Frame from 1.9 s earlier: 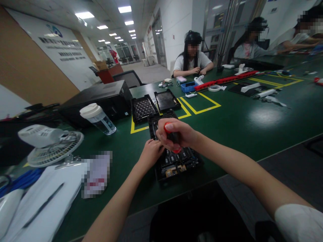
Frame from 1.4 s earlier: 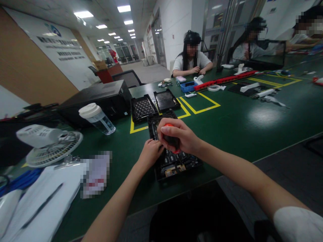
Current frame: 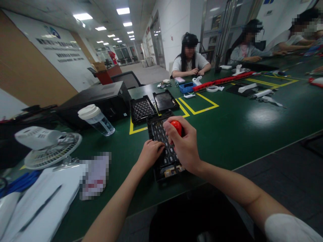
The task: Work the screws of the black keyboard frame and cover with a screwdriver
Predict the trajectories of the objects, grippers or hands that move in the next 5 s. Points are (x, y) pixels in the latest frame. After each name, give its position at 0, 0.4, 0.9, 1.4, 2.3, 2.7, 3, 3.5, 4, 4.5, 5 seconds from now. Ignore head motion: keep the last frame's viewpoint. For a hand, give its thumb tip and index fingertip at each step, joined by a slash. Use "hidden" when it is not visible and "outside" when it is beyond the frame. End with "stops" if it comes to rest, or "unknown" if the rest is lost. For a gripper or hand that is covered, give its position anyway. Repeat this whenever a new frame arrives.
red and black screwdriver: (175, 132) (174, 137) (170, 138) (175, 138) (169, 132) (169, 133) (169, 134) (170, 137) (172, 137) (173, 133) (174, 135)
right hand: (166, 124)/(165, 127) (178, 119)/(163, 128) (168, 122)/(159, 132) (175, 123)/(168, 132) (164, 120)/(165, 125) (168, 122)/(165, 133) (168, 123)/(165, 136) (168, 126)/(164, 140) (167, 124)/(161, 136) (171, 118)/(165, 126) (168, 119)/(164, 125)

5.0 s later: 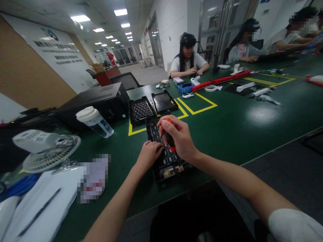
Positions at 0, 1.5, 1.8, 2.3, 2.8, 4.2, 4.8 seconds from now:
right hand: (163, 121)/(160, 126) (161, 122)/(155, 127) (163, 121)/(156, 128) (169, 118)/(163, 123) (163, 117)/(161, 120) (170, 124)/(166, 136) (165, 124)/(160, 135)

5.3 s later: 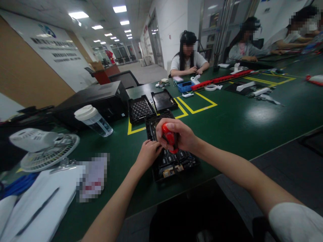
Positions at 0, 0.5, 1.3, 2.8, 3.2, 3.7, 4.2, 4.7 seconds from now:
red and black screwdriver: (171, 138) (173, 138) (173, 139) (178, 133) (175, 133) (174, 134) (174, 129) (175, 132)
right hand: (167, 125)/(162, 135) (170, 124)/(164, 132) (169, 126)/(163, 132) (165, 127)/(172, 124) (167, 130)/(164, 129) (172, 114)/(168, 129) (167, 111)/(174, 125) (170, 118)/(172, 134)

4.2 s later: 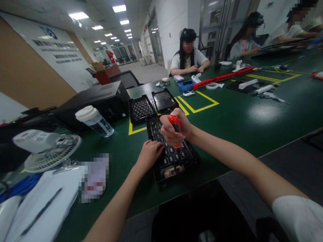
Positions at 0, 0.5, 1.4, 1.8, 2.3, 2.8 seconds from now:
red and black screwdriver: (175, 130) (177, 133) (174, 133) (177, 135) (187, 127) (200, 117)
left hand: (163, 148)/(164, 146) (163, 148)/(164, 147) (163, 148)/(165, 147) (164, 148)/(164, 148) (166, 148)/(167, 147) (182, 148)/(179, 143)
right hand: (167, 111)/(176, 126) (171, 119)/(174, 136) (173, 115)/(167, 131) (176, 118)/(170, 134) (187, 107)/(182, 120) (206, 93)/(200, 104)

